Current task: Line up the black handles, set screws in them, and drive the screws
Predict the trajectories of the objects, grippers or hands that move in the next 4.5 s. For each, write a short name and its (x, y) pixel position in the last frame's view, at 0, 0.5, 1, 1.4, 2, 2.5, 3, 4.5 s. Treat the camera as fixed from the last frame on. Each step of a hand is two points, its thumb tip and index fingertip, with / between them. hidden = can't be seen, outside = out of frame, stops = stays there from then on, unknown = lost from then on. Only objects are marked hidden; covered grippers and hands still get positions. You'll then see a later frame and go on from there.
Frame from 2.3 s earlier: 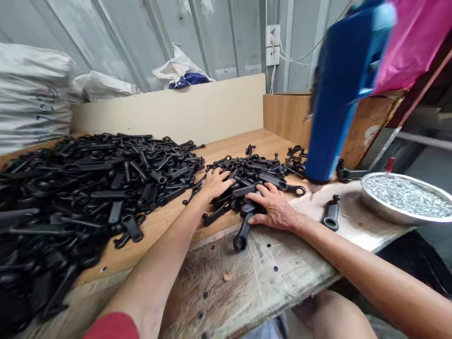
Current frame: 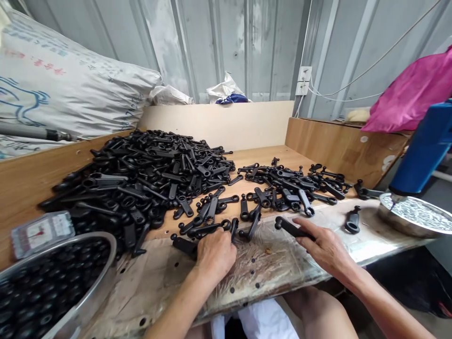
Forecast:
black plastic handle: (293, 229) (271, 248) (262, 270) (251, 295) (226, 282) (226, 282) (226, 282) (222, 279)
black plastic handle: (234, 231) (231, 257) (224, 262) (217, 267) (201, 254) stops
black plastic handle: (184, 246) (184, 246) (184, 246) (184, 246) (183, 241) (163, 260) (236, 306) (213, 264)
black plastic handle: (254, 223) (254, 223) (254, 223) (254, 223) (248, 223) (269, 237) (229, 243) (211, 243)
black plastic handle: hidden hidden hidden (215, 232) (215, 232) (215, 232) (215, 232) (209, 225)
left hand: (226, 245)/(228, 248) (204, 266)/(212, 272) (240, 265)/(242, 265) (206, 278)/(219, 265) (183, 253)/(193, 247) (167, 256)/(169, 253) (211, 315)/(222, 318) (206, 292)/(220, 283)
right hand: (301, 236)/(289, 223) (279, 249)/(278, 253) (272, 251)/(275, 257) (288, 308)/(291, 333) (250, 246)/(251, 253) (282, 253)/(280, 250) (251, 245)/(247, 251) (224, 221)/(218, 226)

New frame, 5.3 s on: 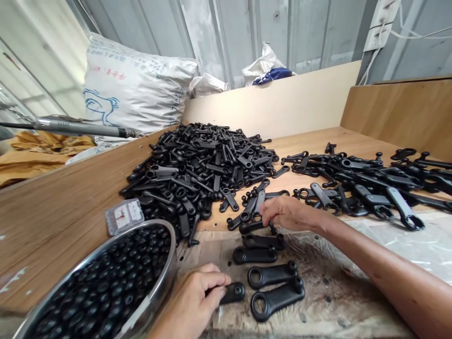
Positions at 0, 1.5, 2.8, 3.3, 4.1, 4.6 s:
black plastic handle: (230, 293) (220, 289) stops
black plastic handle: (254, 225) (269, 228) stops
black plastic handle: hidden (256, 203) (268, 217) stops
left hand: (222, 285)/(233, 295) (235, 226)/(231, 223) (240, 206)/(234, 202) (235, 217)/(230, 213) (232, 238)/(228, 235) (240, 181)/(238, 182)
right hand: (276, 219)/(267, 228) (264, 203)/(252, 202) (265, 197)/(266, 201) (267, 191)/(266, 191) (268, 206)/(271, 204) (246, 198)/(242, 193)

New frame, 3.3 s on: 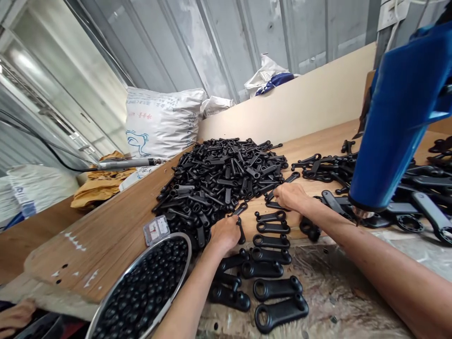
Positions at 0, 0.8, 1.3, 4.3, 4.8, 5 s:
black plastic handle: (230, 297) (230, 297) (230, 297) (250, 317) (253, 301) (245, 300)
black plastic handle: (309, 229) (309, 229) (309, 229) (309, 229) (309, 229) (296, 232)
left hand: (244, 229)/(240, 225) (240, 249)/(237, 246) (243, 196)/(243, 196) (261, 333)/(243, 280) (264, 319)/(242, 277) (256, 307)/(239, 272)
right hand: (273, 202)/(274, 201) (275, 217)/(279, 214) (249, 212)/(246, 207) (283, 205)/(289, 205) unknown

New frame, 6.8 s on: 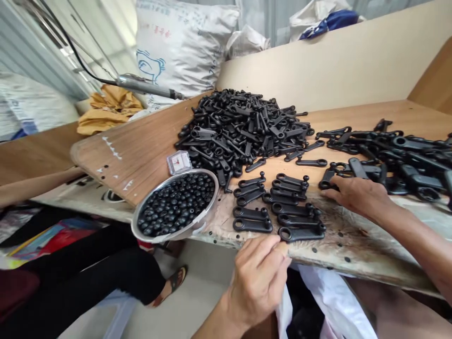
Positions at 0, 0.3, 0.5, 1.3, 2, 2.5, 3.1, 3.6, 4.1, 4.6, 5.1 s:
black plastic handle: (329, 185) (318, 196) (309, 206) (250, 267) (267, 242) (262, 242) (268, 231) (259, 227) (259, 217) stops
black plastic handle: (290, 186) (290, 186) (290, 186) (290, 186) (290, 186) (290, 186) (290, 186) (290, 186) (290, 186) (290, 186) (281, 183)
black plastic handle: (311, 162) (311, 162) (311, 162) (311, 162) (311, 162) (311, 162) (311, 162) (311, 162) (294, 167) (286, 155) (286, 155)

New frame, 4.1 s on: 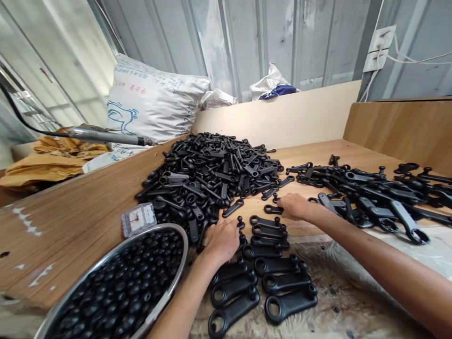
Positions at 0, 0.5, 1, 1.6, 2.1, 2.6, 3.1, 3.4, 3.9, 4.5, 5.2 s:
black plastic handle: (269, 232) (269, 232) (264, 232) (268, 222) (270, 225) (275, 224) (273, 215) (276, 218) (274, 224) (273, 218) (273, 218)
black plastic handle: (274, 209) (265, 206) stops
left hand: (236, 229)/(237, 229) (242, 228)/(249, 234) (239, 244)/(242, 245) (234, 249)/(239, 258) (229, 233)/(234, 235) (230, 231)/(237, 231) (229, 225)/(233, 227) (229, 229)/(233, 233) (234, 234)/(236, 235) (231, 232)/(236, 235) (271, 268)/(272, 272)
right hand: (278, 213)/(282, 210) (272, 208)/(263, 205) (274, 232)/(265, 231) (286, 230)/(280, 229) (269, 208)/(268, 210) (285, 221)/(283, 221) (287, 216)/(283, 213) (287, 213)/(283, 211) (287, 222)/(286, 214) (277, 197)/(274, 198) (392, 324)/outside

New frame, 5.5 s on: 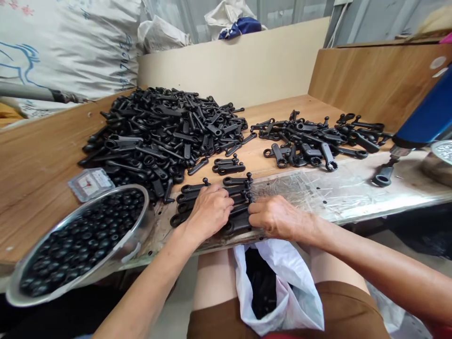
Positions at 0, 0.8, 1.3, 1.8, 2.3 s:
black plastic handle: (240, 224) (251, 224) (252, 224) (239, 224) (236, 219)
black plastic handle: (239, 212) (245, 216) (234, 221) hidden hidden
left hand: (231, 203)/(230, 211) (236, 209)/(239, 212) (203, 175)/(206, 171) (208, 178)/(205, 175) (209, 176)/(204, 176)
right hand: (260, 220)/(262, 229) (273, 215)/(270, 225) (268, 208)/(268, 222) (269, 221)/(261, 229) (265, 216)/(258, 222)

